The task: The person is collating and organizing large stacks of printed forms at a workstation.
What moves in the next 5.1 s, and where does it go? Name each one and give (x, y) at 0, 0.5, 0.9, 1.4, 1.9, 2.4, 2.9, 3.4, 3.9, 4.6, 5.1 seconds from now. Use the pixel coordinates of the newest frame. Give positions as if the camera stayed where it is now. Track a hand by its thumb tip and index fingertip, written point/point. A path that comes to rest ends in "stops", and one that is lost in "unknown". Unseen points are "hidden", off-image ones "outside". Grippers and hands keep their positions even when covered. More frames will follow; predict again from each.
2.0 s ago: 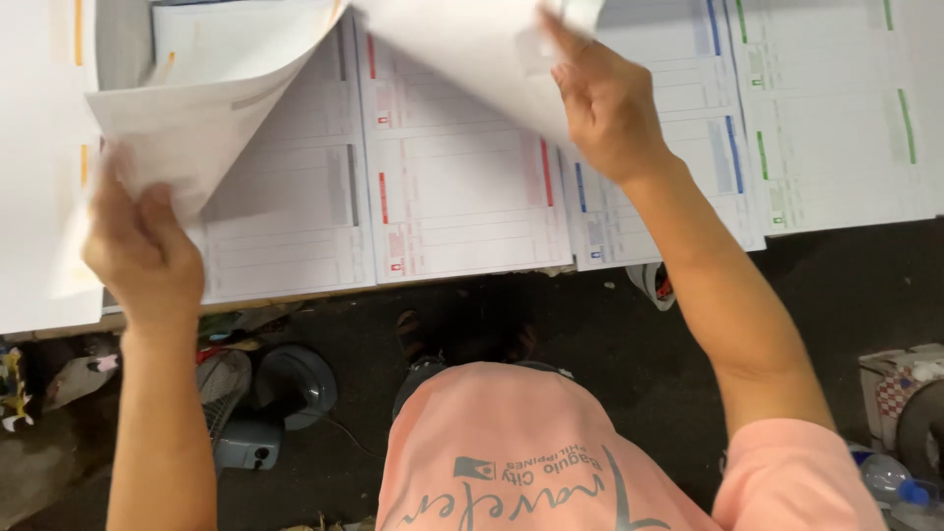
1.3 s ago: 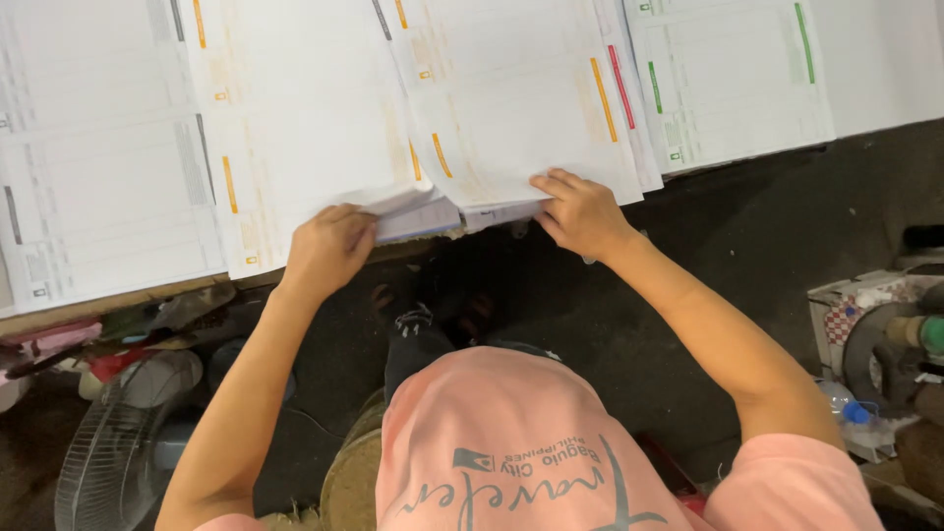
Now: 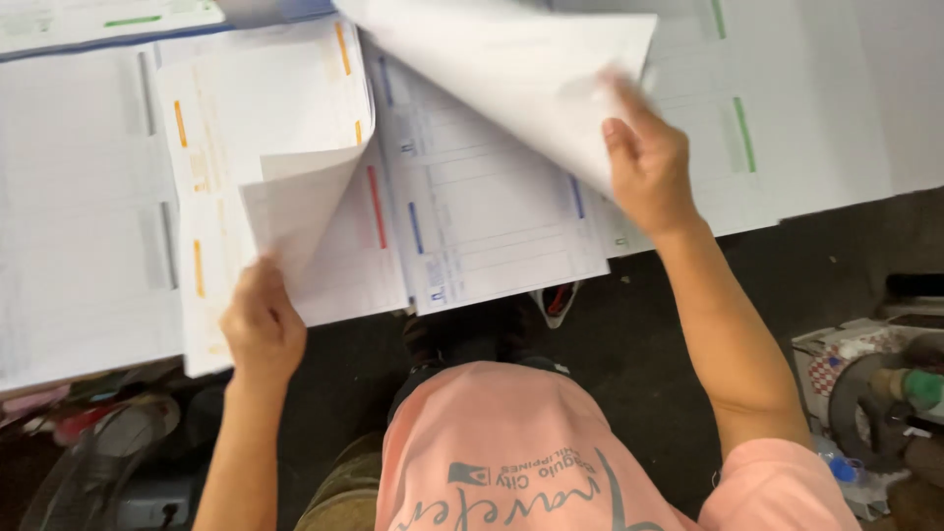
thick bundle of collated printed forms: (524, 74) (647, 103) (679, 95) (699, 93) (709, 87) (852, 40) (707, 110) (721, 97) (693, 95) (702, 118) (225, 118)
set of printed forms with yellow-marked top sheet: (268, 177) (454, 162) (461, 146) (472, 143) (494, 116) (616, 127) hidden hidden hidden hidden hidden
left hand: (280, 271)/(279, 249) (514, 292)/(516, 280) (504, 256)/(499, 255) (506, 253)/(494, 250) (483, 225)/(493, 195) (636, 265)/(669, 240) (706, 247)/(719, 235) (642, 240)/(643, 233) (551, 213)/(521, 191) (386, 357)/(368, 337) outside
right hand: (593, 129)/(594, 84) (664, 239)/(663, 232) (686, 226)/(684, 222) (724, 183)/(720, 181) (769, 155)/(791, 123) (866, 125)/(871, 129) (700, 233)/(695, 214) (721, 227)/(722, 218) (708, 203)/(723, 200) (732, 130)/(736, 86) (104, 87)/(76, 67)

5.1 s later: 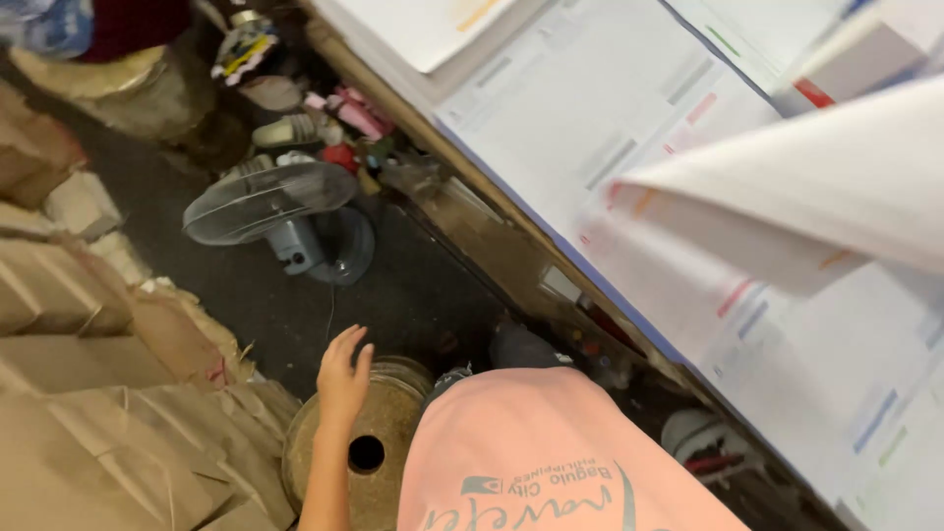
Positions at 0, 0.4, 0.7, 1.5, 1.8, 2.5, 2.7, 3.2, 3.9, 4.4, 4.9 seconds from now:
thick bundle of collated printed forms: (804, 184) (600, 62) outside outside outside (557, 70) (576, 113) (585, 107) (675, 88) (686, 226) (694, 223)
set of printed forms with yellow-marked top sheet: (435, 22) (435, 22) (435, 22) (435, 22) (435, 22) (435, 22) outside outside outside (552, 108) (560, 110)
left hand: (370, 347)/(364, 331) (313, 356)/(305, 346) (316, 311)/(307, 300) (325, 43)/(330, 7) (356, 45)/(364, 27) (363, 40)/(365, 34) (368, 33)/(371, 29) outside (462, 133)/(494, 131) (504, 209)/(507, 207) (509, 208)/(512, 201)
right hand: (777, 97)/(784, 74) (433, 6)/outside (346, 63)/(355, 51) outside outside (492, 161)/(504, 137) (500, 204)/(507, 204) (516, 190)/(526, 195) (653, 158)/(641, 117) (603, 317)/(609, 319) (610, 321)/(624, 333)

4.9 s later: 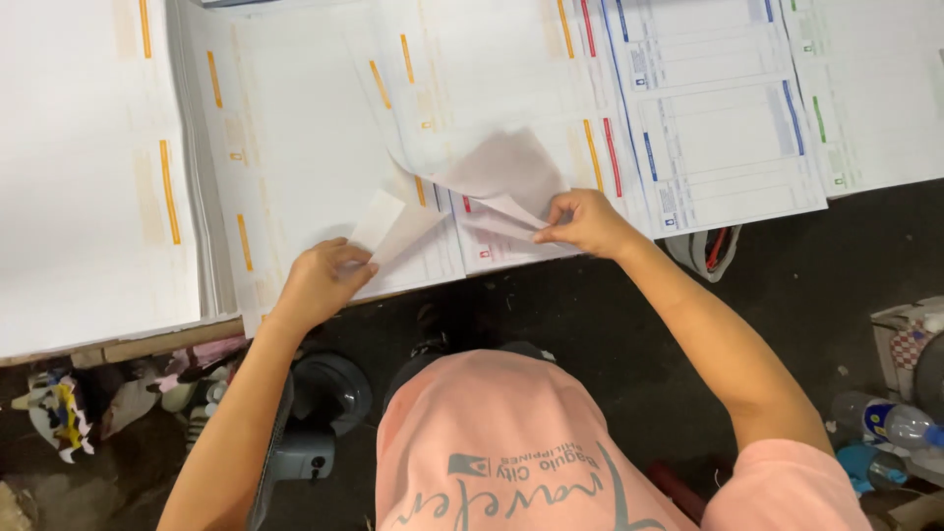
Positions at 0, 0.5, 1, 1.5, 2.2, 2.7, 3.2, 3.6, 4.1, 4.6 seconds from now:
thick bundle of collated printed forms: (501, 103) (498, 97) (643, 1) (662, 158) (696, 62) (718, 60) outside (874, 138) outside (942, 55)
set of printed forms with yellow-marked top sheet: (310, 148) (313, 143) (428, 142) (531, 136) (625, 71) (608, 67) (778, 89) (831, 86) (937, 68) (929, 70)
left hand: (373, 269)/(369, 258) (381, 263)/(378, 251) (417, 263)/(427, 232) (564, 262)/(568, 247) (595, 216)/(586, 213) (572, 195)/(555, 194) (711, 240)/(740, 201) (776, 240)/(783, 210) (798, 220)/(790, 212) (785, 219)/(782, 213)
right hand: (538, 239)/(556, 233) (534, 221)/(547, 212) (692, 66)/(634, 50) (725, 267)/(705, 247) (721, 189)/(720, 186) (765, 157)/(760, 152) outside (926, 256)/(911, 230) outside outside

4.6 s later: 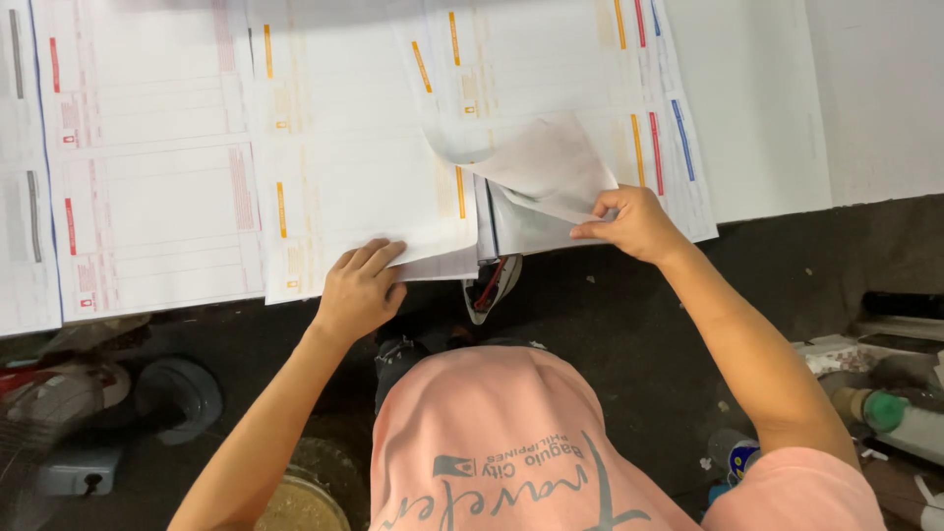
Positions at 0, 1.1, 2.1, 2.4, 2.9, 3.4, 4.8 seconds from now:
thick bundle of collated printed forms: (561, 111) (720, 30) (582, 90) (621, 88) (543, 98) (487, 121) (472, 146)
set of printed forms with yellow-marked top sheet: (361, 148) (453, 162) hidden hidden hidden hidden hidden
left hand: (397, 281)/(394, 274) (493, 301)/(516, 285) (563, 260)/(583, 240) (525, 244)/(528, 236) (458, 236)/(457, 212) outside outside
right hand: (580, 227)/(590, 227) (852, 12)/(830, 3) (629, 147)/(613, 105) (611, 186)/(619, 189) (605, 163)/(615, 159) (483, 232)/(460, 217) (474, 243)/(463, 233)

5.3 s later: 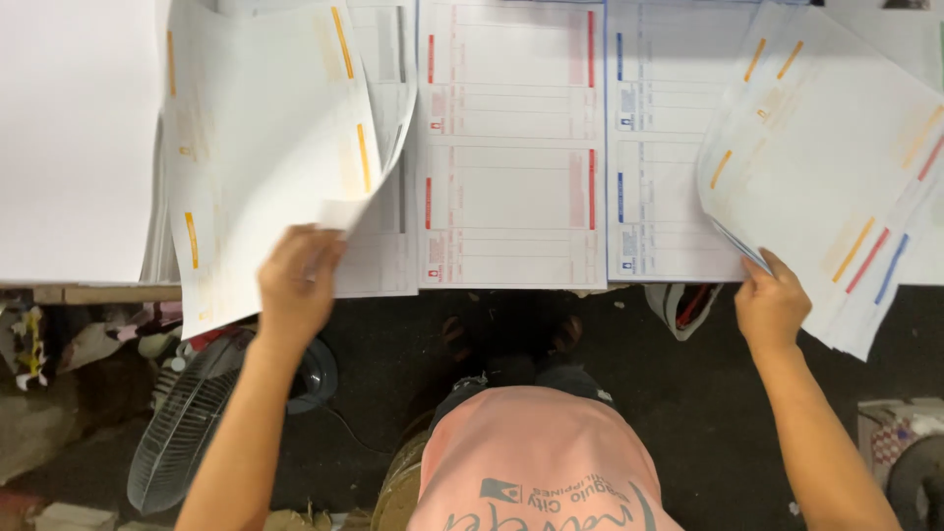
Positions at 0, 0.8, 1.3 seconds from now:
thick bundle of collated printed forms: (826, 170) (854, 206) (939, 203)
set of printed forms with yellow-marked top sheet: (273, 155) (549, 154) (649, 177)
left hand: (338, 247)/(337, 238) (561, 275)/(555, 273) (570, 257)/(576, 242)
right hand: (755, 275)/(746, 263) (764, 291)/(759, 277) (911, 295)/(905, 267)

